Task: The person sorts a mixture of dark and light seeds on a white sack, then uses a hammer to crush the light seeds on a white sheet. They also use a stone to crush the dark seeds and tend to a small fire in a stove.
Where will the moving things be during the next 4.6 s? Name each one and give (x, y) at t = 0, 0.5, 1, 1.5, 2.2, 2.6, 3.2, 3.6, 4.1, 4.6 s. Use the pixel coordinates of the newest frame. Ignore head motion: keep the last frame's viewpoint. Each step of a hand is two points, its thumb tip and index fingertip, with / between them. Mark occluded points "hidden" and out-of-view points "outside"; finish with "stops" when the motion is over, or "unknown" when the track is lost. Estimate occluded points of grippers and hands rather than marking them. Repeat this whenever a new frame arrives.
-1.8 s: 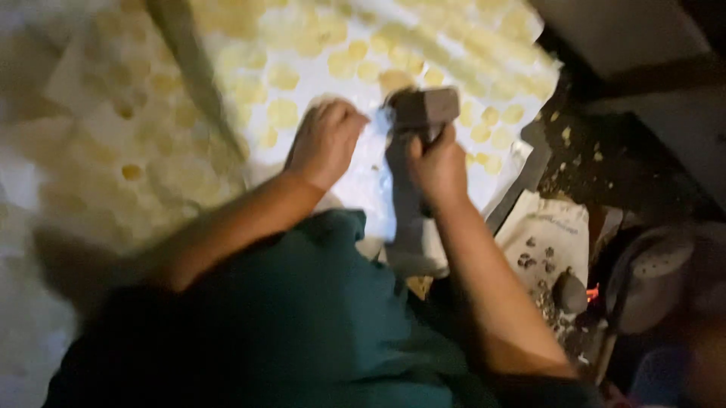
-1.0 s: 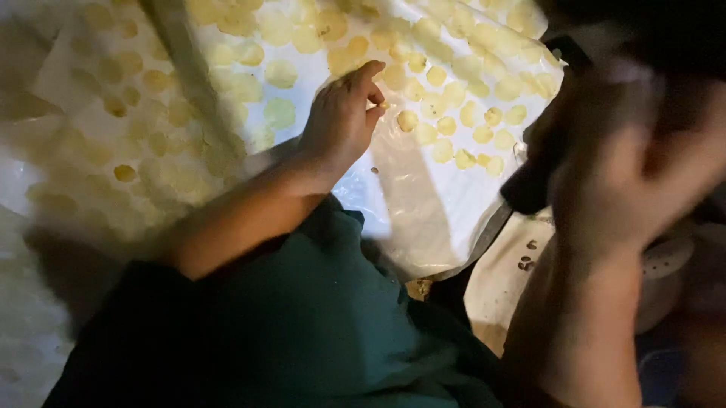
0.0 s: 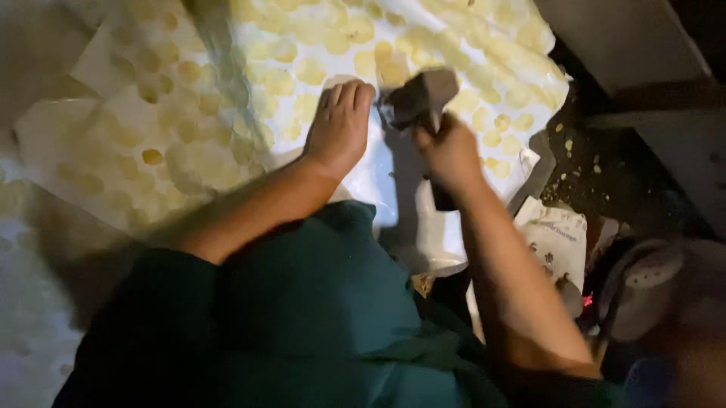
heavy metal hammer with brown handle: (427, 113) (425, 113) (448, 216) (476, 193) (469, 193) stops
slotted metal ladle with wooden handle: (613, 308) (613, 308) (613, 308) (613, 308) (613, 308) (618, 317) (657, 380) (644, 360) (644, 357) (639, 360)
left hand: (364, 110)/(369, 103) (364, 112)/(373, 106) (410, 178)/(419, 128) (443, 160)/(445, 103) (273, 104)/(278, 89) (273, 124)/(272, 123) (429, 206)/(438, 156) (456, 280)/(466, 227) (444, 276)/(455, 223) (444, 275)/(453, 223)
right hand: (409, 141)/(430, 138) (417, 142)/(436, 136) (435, 227)/(449, 231) (462, 209)/(477, 210) outside (606, 363)/(582, 378) outside/(650, 403) outside/(638, 400) (628, 403)/(637, 389) outside/(631, 398)

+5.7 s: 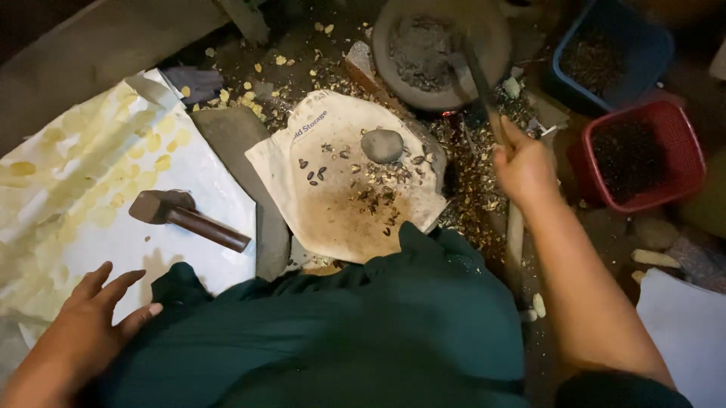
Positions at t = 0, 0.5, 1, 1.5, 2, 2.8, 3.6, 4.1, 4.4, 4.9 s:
slotted metal ladle with wooden handle: (479, 82) (470, 86) (452, 78) (446, 101) stops
round grey stone: (382, 145) (382, 145) (382, 145) (382, 145) (383, 144) (364, 158) (356, 155) (355, 148) (347, 150) (349, 152)
small bunch of dark roasted seeds: (314, 173) (314, 173) (314, 173) (316, 173) (347, 174) (321, 167) (328, 165) (341, 163) (319, 169) (317, 174)
left hand: (157, 309)/(140, 274) (156, 311)/(140, 274) (218, 270)/(219, 229) (323, 183)/(313, 160) (353, 175)/(348, 169) (319, 169)/(320, 163) (333, 172)/(330, 155) (340, 166)/(334, 156) (317, 170)/(316, 161) (324, 173)/(314, 165)
right hand: (499, 150)/(502, 122) (496, 161)/(497, 129) (444, 136)/(449, 120) (356, 207)/(357, 193) (372, 157)/(371, 131) (348, 166)/(362, 145) (342, 162)/(353, 145) (340, 158)/(348, 137) stops

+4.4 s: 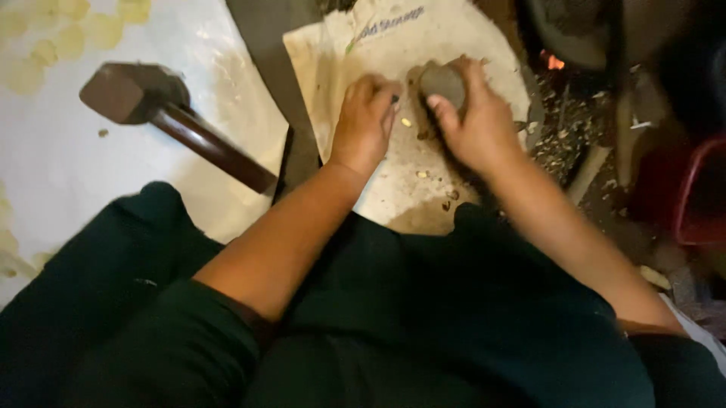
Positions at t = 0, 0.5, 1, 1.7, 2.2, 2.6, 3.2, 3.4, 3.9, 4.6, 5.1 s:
round grey stone: (442, 85) (442, 89) (427, 75) (472, 90) (459, 88) (458, 86) (465, 84) (441, 74) (489, 111) stops
small bunch of dark roasted seeds: (394, 100) (389, 108) (406, 101) (429, 91) (420, 91) (420, 95) hidden hidden hidden hidden hidden
left hand: (393, 103)/(399, 90) (402, 111)/(394, 94) (378, 119)/(380, 115) (436, 96)/(433, 89) (416, 94)/(424, 80) (416, 98)/(426, 87) (415, 94)/(431, 77) (401, 99)/(418, 71) (433, 93)/(448, 97) (475, 91)/(465, 104) (488, 118)/(483, 109)
right hand: (432, 103)/(450, 74) (435, 107)/(456, 71) (419, 98)/(431, 63) (465, 103)/(486, 76) (455, 87)/(476, 68) (455, 85)/(478, 64) (460, 94)/(479, 70) (439, 96)/(450, 74) (485, 136)/(496, 85) (471, 111)/(485, 96) (491, 100)/(483, 123)

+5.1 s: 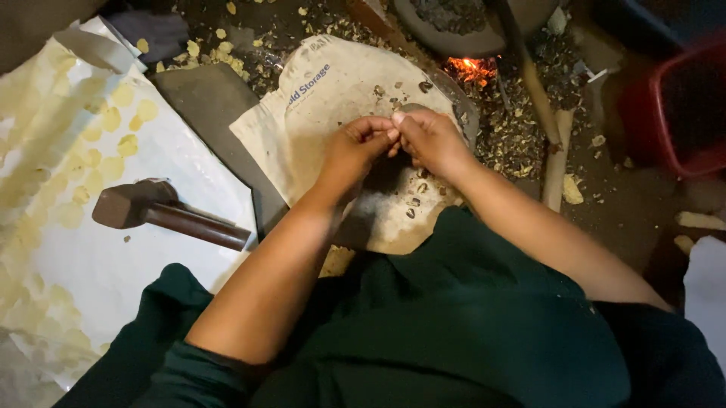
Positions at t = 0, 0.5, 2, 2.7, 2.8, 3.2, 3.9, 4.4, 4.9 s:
left hand: (397, 131)/(394, 125) (400, 139)/(398, 130) (352, 144)/(356, 149) (349, 172)/(352, 161) (351, 173)/(353, 164) (350, 174)/(349, 169) (351, 163)/(349, 156) (359, 172)/(360, 165) (364, 181)/(363, 170)
right hand: (397, 116)/(400, 136) (396, 123)/(402, 142) (505, 157)/(501, 152) (376, 204)/(375, 196) (379, 202)/(375, 191) (360, 154)/(359, 149) (351, 159)/(358, 157) (351, 163)/(357, 173) (366, 173)/(369, 177)

